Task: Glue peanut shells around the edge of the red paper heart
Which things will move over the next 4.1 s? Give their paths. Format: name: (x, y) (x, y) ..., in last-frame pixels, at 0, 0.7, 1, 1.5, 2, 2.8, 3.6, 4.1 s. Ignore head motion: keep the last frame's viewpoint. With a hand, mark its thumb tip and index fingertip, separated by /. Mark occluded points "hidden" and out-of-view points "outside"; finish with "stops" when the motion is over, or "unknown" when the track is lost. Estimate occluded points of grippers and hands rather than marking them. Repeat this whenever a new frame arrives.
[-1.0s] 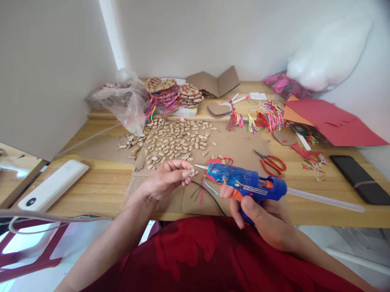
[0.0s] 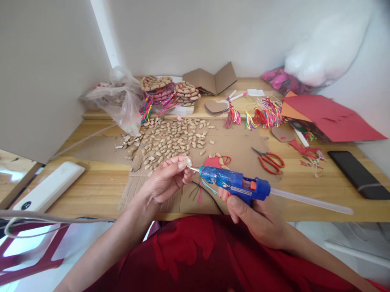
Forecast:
blue hot glue gun: (236, 184) (236, 184) (236, 183) (237, 181) (235, 182) (264, 159) (247, 165) (247, 165)
red paper heart with tassel: (213, 162) (213, 162) (213, 162) (213, 162) (213, 162) (213, 162) (218, 168) (218, 167)
left hand: (188, 162)/(186, 168) (189, 164)/(187, 169) (189, 163)/(186, 168) (189, 164)/(187, 168) (186, 161)/(185, 166) (195, 163)/(191, 163) (216, 185)/(216, 189) (215, 186)/(214, 188)
right hand: (228, 198)/(231, 214) (227, 197)/(235, 216) (228, 197)/(233, 213) (230, 194)/(234, 215) (229, 194)/(228, 205) (247, 164)/(248, 164) (234, 173)/(236, 175) (235, 173)/(234, 172)

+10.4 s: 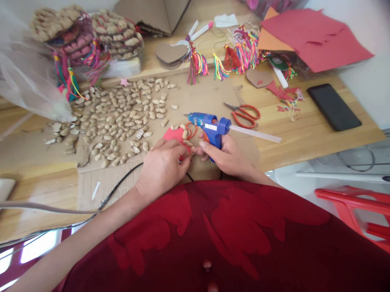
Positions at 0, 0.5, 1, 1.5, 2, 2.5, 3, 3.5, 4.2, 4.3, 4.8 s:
blue hot glue gun: (211, 127) (211, 127) (211, 128) (211, 128) (211, 127) (214, 126) (213, 126) (220, 127) (225, 120) (230, 115) (236, 118)
red paper heart with tassel: (175, 136) (176, 137) (175, 138) (175, 137) (175, 138) (176, 140) (175, 137) (175, 145) (180, 141) (184, 139) (187, 140)
peanut shell half: hidden hidden hidden hidden hidden (187, 157) (188, 157) (188, 157) (197, 141) (201, 133) (205, 136)
left hand: (187, 155)/(186, 161) (188, 156)/(187, 162) (188, 156)/(184, 163) (188, 156)/(185, 161) (188, 156)/(185, 161) (181, 154)/(187, 156) (187, 156)/(187, 159) (162, 144)/(166, 138) (171, 152)/(176, 146) (176, 155)/(182, 150) (176, 155)/(182, 152)
right hand: (195, 143)/(200, 140) (195, 143)/(200, 139) (194, 142)/(200, 140) (195, 143)/(201, 140) (194, 142)/(200, 138) (197, 139)/(202, 138) (196, 142)/(202, 139) (203, 140)/(206, 138) (208, 133)/(211, 132) (213, 128)/(214, 128) (218, 128)/(219, 128)

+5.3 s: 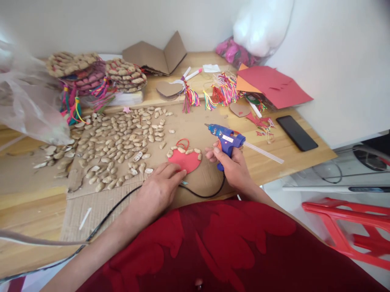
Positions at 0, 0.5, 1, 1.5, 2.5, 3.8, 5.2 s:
blue hot glue gun: (228, 139) (218, 148) (274, 131) (251, 133) (221, 136) stops
red paper heart with tassel: (185, 161) (184, 161) (185, 160) (185, 158) (184, 158) (193, 160) (194, 160)
left hand: (178, 178)/(187, 174) (177, 179)/(187, 175) (177, 177)/(187, 173) (178, 175)/(187, 170) (179, 174)/(188, 168) (197, 149)/(197, 153) (197, 151)/(198, 154)
right hand: (214, 148)/(212, 147) (207, 158)/(205, 159) (255, 143)/(247, 140) unknown

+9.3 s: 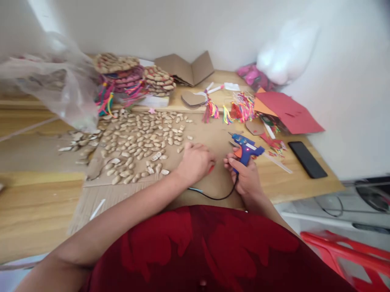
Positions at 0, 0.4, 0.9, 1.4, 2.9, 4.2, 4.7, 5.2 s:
red paper heart with tassel: (211, 167) (212, 168) (213, 168) (201, 166) stops
left hand: (213, 162)/(212, 165) (214, 162)/(213, 166) (214, 161)/(214, 165) (201, 146)/(198, 149) (174, 165)/(172, 157) (115, 158)/(121, 154) (150, 170)/(156, 169) (160, 175)/(162, 170)
right hand: (229, 158)/(237, 152) (229, 159)/(236, 151) (227, 159)/(235, 151) (230, 156)/(235, 152) (228, 160)/(235, 153) (223, 164)/(233, 156) stops

